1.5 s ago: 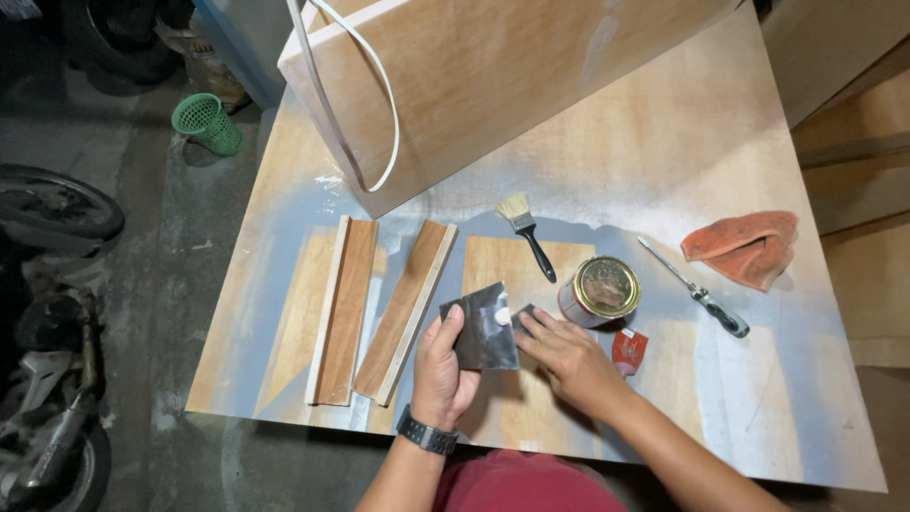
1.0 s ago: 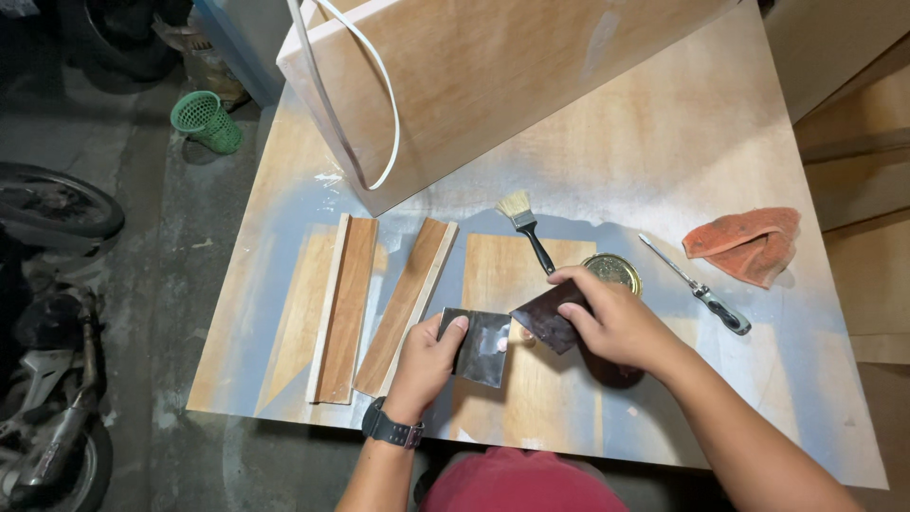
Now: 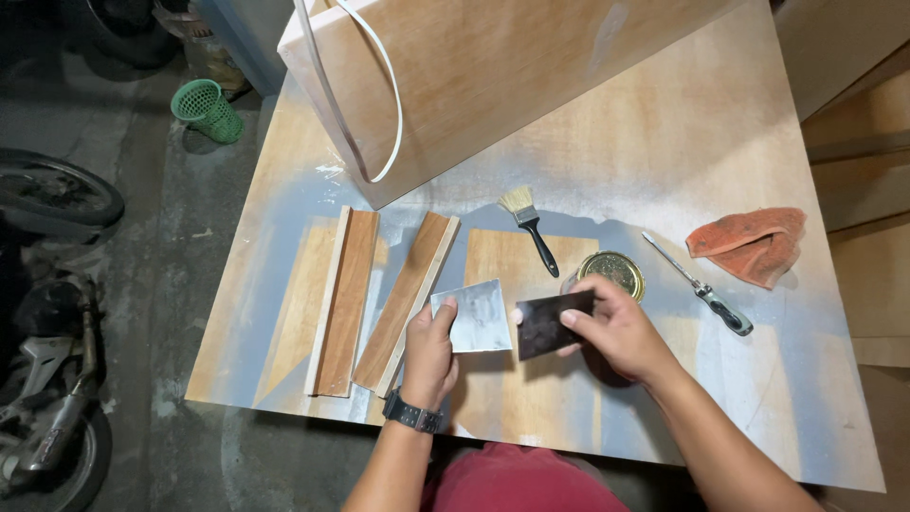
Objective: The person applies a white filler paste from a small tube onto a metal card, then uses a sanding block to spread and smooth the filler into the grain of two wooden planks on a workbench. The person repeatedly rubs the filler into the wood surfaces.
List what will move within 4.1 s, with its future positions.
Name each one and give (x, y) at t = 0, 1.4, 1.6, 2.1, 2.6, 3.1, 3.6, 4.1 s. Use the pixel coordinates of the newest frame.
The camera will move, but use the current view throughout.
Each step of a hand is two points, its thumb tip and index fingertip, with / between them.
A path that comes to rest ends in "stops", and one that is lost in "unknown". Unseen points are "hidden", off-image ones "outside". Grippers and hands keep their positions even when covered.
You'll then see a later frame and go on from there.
metal scraper card with filler: (472, 317) (486, 344) (480, 341) (458, 330) (458, 339) (429, 341) (404, 345) (414, 349)
dark metal scraper card: (553, 323) (548, 325) (540, 340) (510, 325) (505, 323) (480, 326) (451, 329) (455, 348)
left hand: (453, 297)/(463, 297) (465, 315)/(474, 332) (460, 317)/(469, 333) (440, 309)/(456, 311) (440, 314)/(444, 336) (412, 317)/(419, 329) (391, 321)/(401, 327) (405, 321)/(405, 332)
right hand: (563, 314)/(563, 297) (553, 316)/(551, 302) (542, 326)/(540, 314) (547, 361)/(493, 348) (544, 355)/(486, 342) (523, 362)/(461, 349) (490, 370)/(431, 348) (469, 386)/(430, 369)

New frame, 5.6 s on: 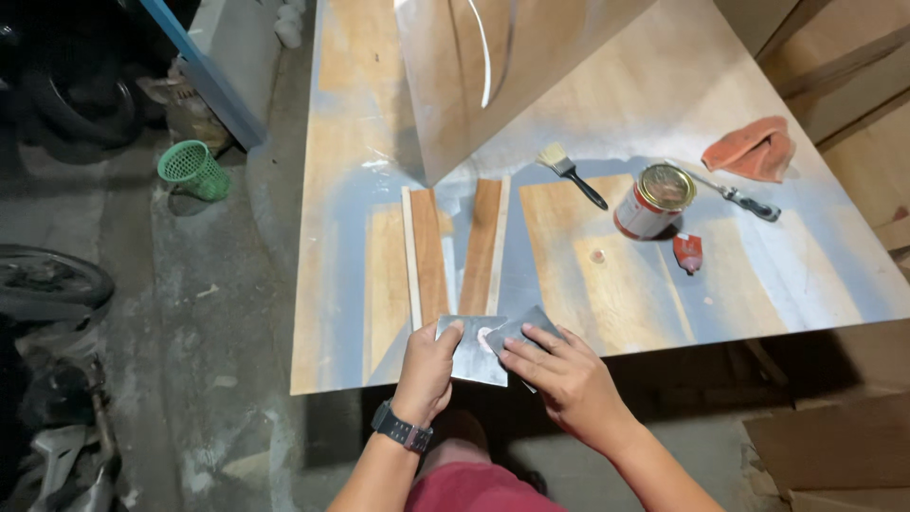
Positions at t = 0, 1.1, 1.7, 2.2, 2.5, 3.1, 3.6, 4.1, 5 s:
metal scraper card with filler: (473, 348) (392, 277) (380, 283) (398, 280) (408, 295) (415, 277) (421, 279) (413, 277) (426, 303)
dark metal scraper card: (523, 338) (418, 272) (407, 274) (450, 309) (465, 308) (430, 310) (443, 292) (496, 316) (464, 311)
left hand: (462, 324)/(461, 336) (392, 255)/(388, 264) (383, 260)/(371, 272) (394, 259)/(396, 278) (406, 272)/(403, 297) (408, 247)/(419, 268) (414, 253)/(425, 261) (411, 241)/(421, 259) (425, 268)/(425, 293)
right hand: (548, 369)/(503, 358) (423, 307)/(393, 285) (408, 304)/(382, 283) (460, 310)/(459, 298) (479, 300)/(478, 295) (441, 299)/(432, 293) (446, 351)/(422, 295) (508, 320)/(517, 297) (474, 302)/(477, 295)

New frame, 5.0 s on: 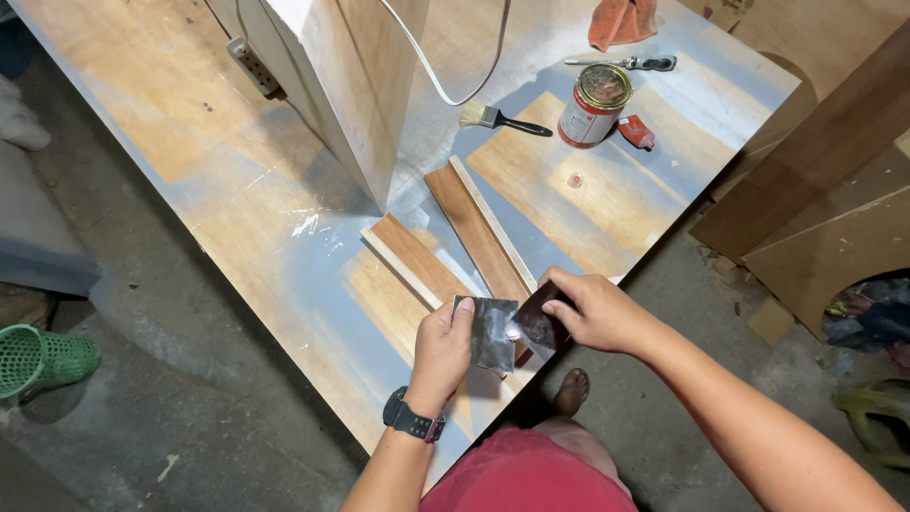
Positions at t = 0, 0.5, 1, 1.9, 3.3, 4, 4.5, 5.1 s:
metal scraper card with filler: (486, 333) (479, 308) (486, 308) (497, 341) (492, 330) (487, 327) stops
dark metal scraper card: (543, 319) (562, 302) (570, 336) (562, 322) (587, 313) (554, 317) (542, 314) (541, 317)
left hand: (460, 302)/(477, 325) (443, 289)/(463, 294) (456, 279)/(476, 297) (471, 310)/(487, 331) (468, 297)/(487, 310) (476, 309)/(484, 316) (475, 311)/(483, 310) (473, 314)/(478, 317)
right hand: (547, 304)/(543, 296) (580, 333)/(563, 305) (578, 324)/(572, 303) (564, 308)/(554, 290) (597, 297)/(594, 266) (562, 312)/(551, 274) (567, 341)/(522, 336) (561, 360)/(526, 347)

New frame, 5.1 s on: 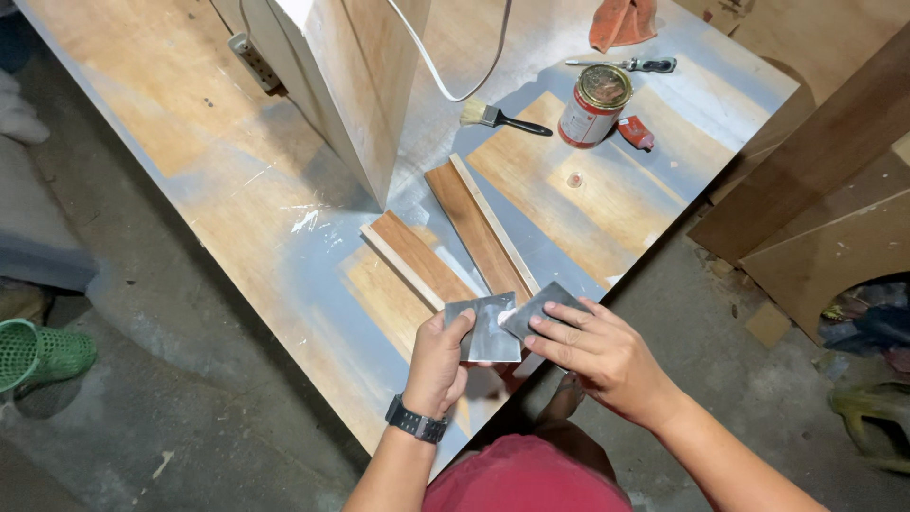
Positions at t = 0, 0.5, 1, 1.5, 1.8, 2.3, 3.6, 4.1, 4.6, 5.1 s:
metal scraper card with filler: (483, 329) (484, 327) (484, 326) (462, 315) (459, 319) (455, 331) (583, 295) (561, 297) (585, 287) (637, 272)
dark metal scraper card: (542, 313) (541, 311) (528, 311) (569, 284) (509, 264) (476, 249) (614, 271) (596, 280) (663, 307) (692, 281)
wooden plank with pale edge strip: (486, 238) (486, 238) (486, 238) (486, 238) (486, 238) (489, 241) (606, 269) (607, 277) stops
left hand: (473, 310)/(477, 314) (471, 308)/(475, 311) (472, 311)/(477, 310) (446, 300)/(456, 296) (445, 309)/(455, 299) (439, 320)/(446, 314) (577, 277)/(579, 275) (557, 279)/(563, 275) (581, 271)/(586, 272) (641, 252)/(641, 264)
right hand: (561, 356)/(526, 343) (559, 343)/(522, 337) (568, 355)/(522, 332) (583, 284)/(578, 272) (517, 260)/(517, 257) (483, 235)/(491, 256) (625, 271)/(611, 285) (600, 287)/(601, 317) (674, 310)/(667, 304) (712, 308)/(690, 288)

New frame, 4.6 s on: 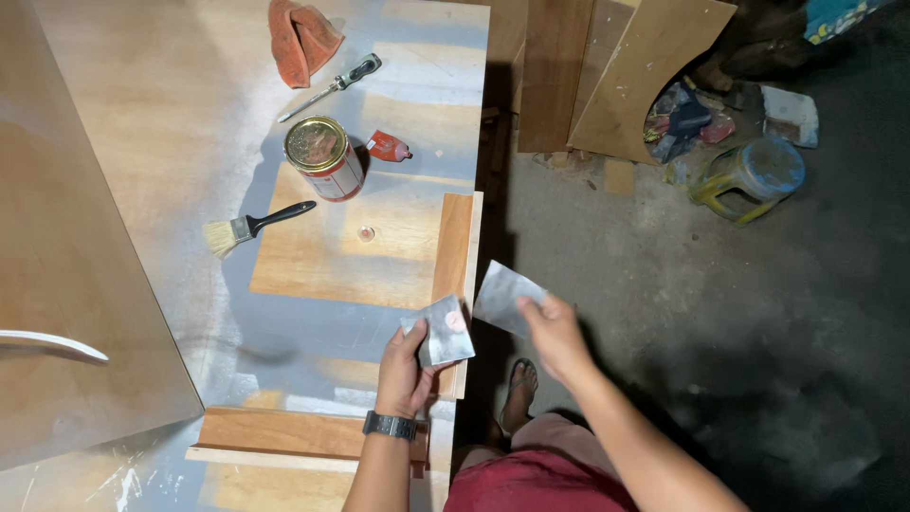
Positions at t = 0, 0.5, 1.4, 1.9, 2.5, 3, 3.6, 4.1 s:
metal scraper card with filler: (438, 331) (460, 306) (422, 283) (440, 301) (447, 304) stops
dark metal scraper card: (509, 299) (498, 299) (496, 354) (521, 242) (481, 205) (482, 206) (524, 205) (477, 195)
left hand: (423, 322)/(429, 316) (449, 288)/(458, 294) (401, 274)/(407, 270) (417, 293)/(422, 284) (425, 296)/(431, 292) stops
right hand: (517, 297)/(511, 290) (529, 311)/(500, 309) (529, 347)/(499, 353) (528, 247)/(527, 221) (496, 246)/(471, 208) (502, 243)/(470, 211) (536, 219)/(520, 195) (499, 211)/(474, 203)

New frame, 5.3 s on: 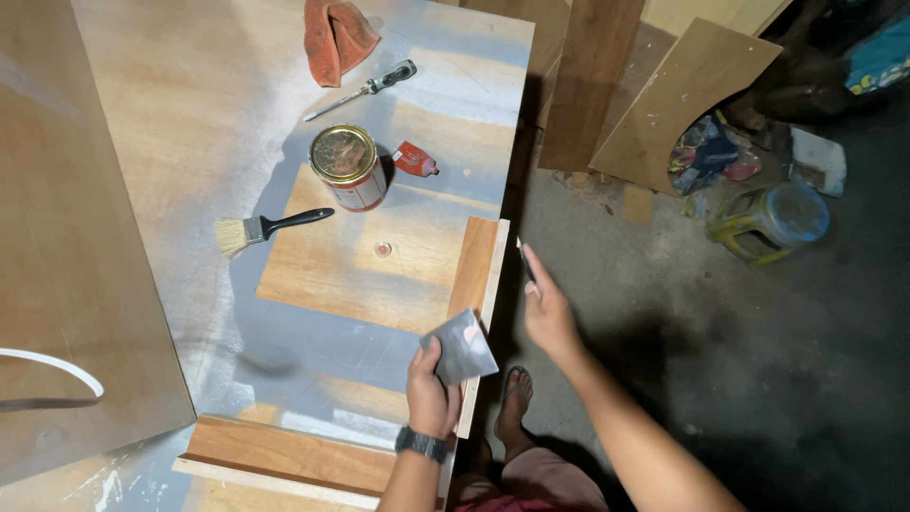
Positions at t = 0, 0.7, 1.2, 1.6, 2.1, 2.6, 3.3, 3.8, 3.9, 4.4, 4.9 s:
metal scraper card with filler: (459, 347) (461, 361) (462, 362) (462, 362) (460, 363) (448, 376) (444, 380) (435, 379) (433, 378) (429, 373) (423, 355)
dark metal scraper card: (526, 265) (525, 269) (523, 264) (491, 303) (504, 287) (507, 266) (505, 333) (493, 351) (483, 353) (516, 354) (502, 351)
left hand: (434, 339)/(445, 331) (439, 352)/(444, 350) (438, 352)/(443, 351) (439, 353)/(444, 351) (438, 352)/(446, 347) (423, 365)/(433, 358) (419, 373)/(428, 360) (409, 374)/(419, 360) (407, 372)/(419, 356) (401, 369)/(412, 354) (390, 366)/(413, 361)
right hand: (530, 285)/(528, 247) (544, 302)/(533, 256) (520, 292)/(493, 258) (535, 332)/(486, 301) (512, 332)/(487, 290) (541, 315)/(507, 263) (501, 368)/(479, 332) (517, 396)/(499, 355) (502, 391)/(485, 360) (534, 399)/(519, 352) (492, 386)/(477, 352)

